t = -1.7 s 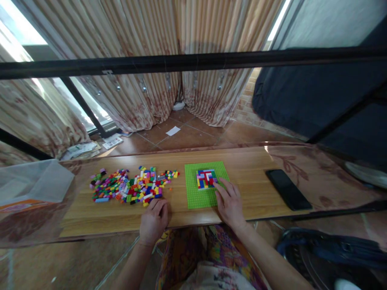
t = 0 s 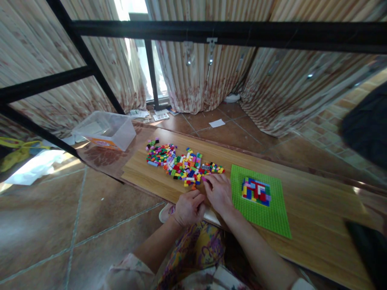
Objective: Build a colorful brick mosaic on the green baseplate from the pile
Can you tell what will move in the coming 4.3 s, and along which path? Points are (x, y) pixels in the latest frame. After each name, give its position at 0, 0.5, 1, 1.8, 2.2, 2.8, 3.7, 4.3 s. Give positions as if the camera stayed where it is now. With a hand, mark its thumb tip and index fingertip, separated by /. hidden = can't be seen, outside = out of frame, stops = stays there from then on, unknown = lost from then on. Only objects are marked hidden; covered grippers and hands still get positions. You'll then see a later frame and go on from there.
magenta brick: (204, 180) (217, 186) (268, 205) (261, 196) (259, 196) (262, 196) hidden hidden
left hand: (202, 204)/(205, 206) (203, 202)/(205, 203) (205, 198)/(207, 199) (205, 198)/(207, 198) (204, 198)/(207, 197) (205, 197)/(207, 197) (203, 198)/(206, 198) (203, 202)/(207, 201)
right hand: (206, 181)/(203, 180) (220, 189)/(215, 182) (268, 206)/(264, 202) (257, 196)/(256, 191) (256, 196)/(256, 192) (270, 194)/(272, 188) (261, 190)/(265, 184) (261, 190)/(265, 186)

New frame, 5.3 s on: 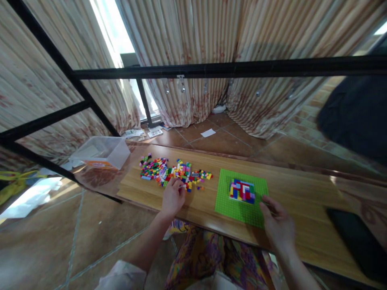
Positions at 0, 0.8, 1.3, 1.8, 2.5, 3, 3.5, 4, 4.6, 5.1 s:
long white brick: hidden (234, 220) (260, 205) (251, 199) stops
small red brick: hidden hidden hidden hidden hidden hidden hidden (191, 185) (201, 185) (233, 200)
left hand: (183, 187)/(185, 188) (237, 223)/(240, 223) (228, 210)/(231, 200) (239, 209)/(249, 197) (238, 208)/(247, 197) (240, 210)/(247, 198) (189, 209)/(192, 199) (180, 197)/(180, 189) (185, 196)/(183, 188) (184, 196)/(181, 188)
right hand: (262, 203)/(262, 198) (240, 222)/(234, 217) (266, 210)/(259, 205) (254, 201)/(248, 199) (258, 198)/(253, 199) (256, 199)/(253, 201) (244, 213)/(242, 211) (192, 186)/(189, 186) (202, 184)/(201, 180) (235, 200)/(232, 196)

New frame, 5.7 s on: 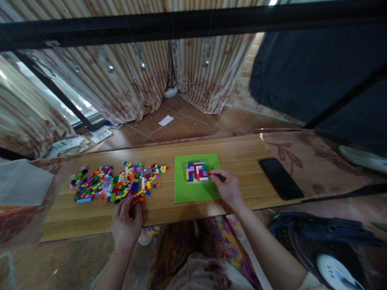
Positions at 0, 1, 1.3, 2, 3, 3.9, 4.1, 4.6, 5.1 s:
right hand: (210, 175)/(209, 175) (207, 176)/(205, 175) (207, 176)/(205, 176) (207, 176)/(205, 176) (209, 171)/(209, 171) (208, 168)/(210, 166) (190, 176)/(202, 162) (197, 175)/(199, 160) (165, 197)/(161, 195)

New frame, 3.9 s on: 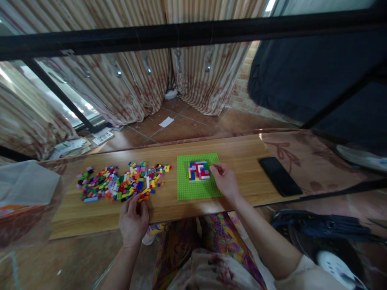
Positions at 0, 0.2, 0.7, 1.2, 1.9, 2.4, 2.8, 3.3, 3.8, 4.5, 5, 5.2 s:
small purple brick: (159, 184) (159, 184) (159, 184) (159, 184) (159, 184) (206, 179) (209, 174) (205, 172) (206, 170) (206, 171) hidden hidden
right hand: (210, 167)/(212, 166) (193, 175)/(205, 162) (199, 174)/(202, 159) (169, 195)/(166, 193) (160, 196)/(160, 197) (209, 181)/(206, 180) (211, 176)/(209, 175) (208, 175)/(205, 174) (208, 174)/(204, 172) (207, 173)/(205, 173) (203, 186)/(200, 184) (182, 196)/(178, 195)

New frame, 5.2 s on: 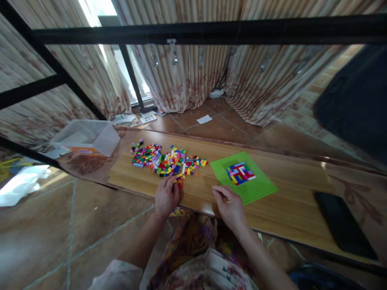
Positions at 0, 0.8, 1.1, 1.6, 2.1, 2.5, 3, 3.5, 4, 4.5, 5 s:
dark blue brick: hidden (176, 170) (176, 170) (175, 170) (180, 168) (209, 182) (214, 186) (209, 188) (232, 173) (231, 173) (235, 176)
right hand: (216, 192)/(211, 189) (185, 172)/(182, 170) (195, 174)/(189, 174) (176, 172)/(174, 169) (178, 170)/(178, 165) (208, 184)/(208, 178) (213, 193)/(203, 185) (209, 198)/(202, 188) (239, 180)/(231, 174) (239, 175)/(229, 172) (248, 171)/(255, 164)

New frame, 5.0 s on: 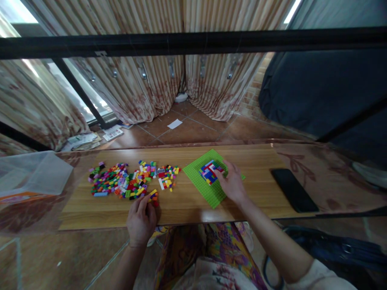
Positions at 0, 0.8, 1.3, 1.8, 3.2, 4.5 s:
left hand: (150, 203)/(151, 195) (151, 204)/(151, 195) (150, 203)/(150, 195) (150, 203)/(152, 196) (150, 205)/(152, 197) (199, 214)/(201, 207)
right hand: (217, 169)/(222, 161) (208, 172)/(220, 161) (208, 171)/(219, 161) unknown

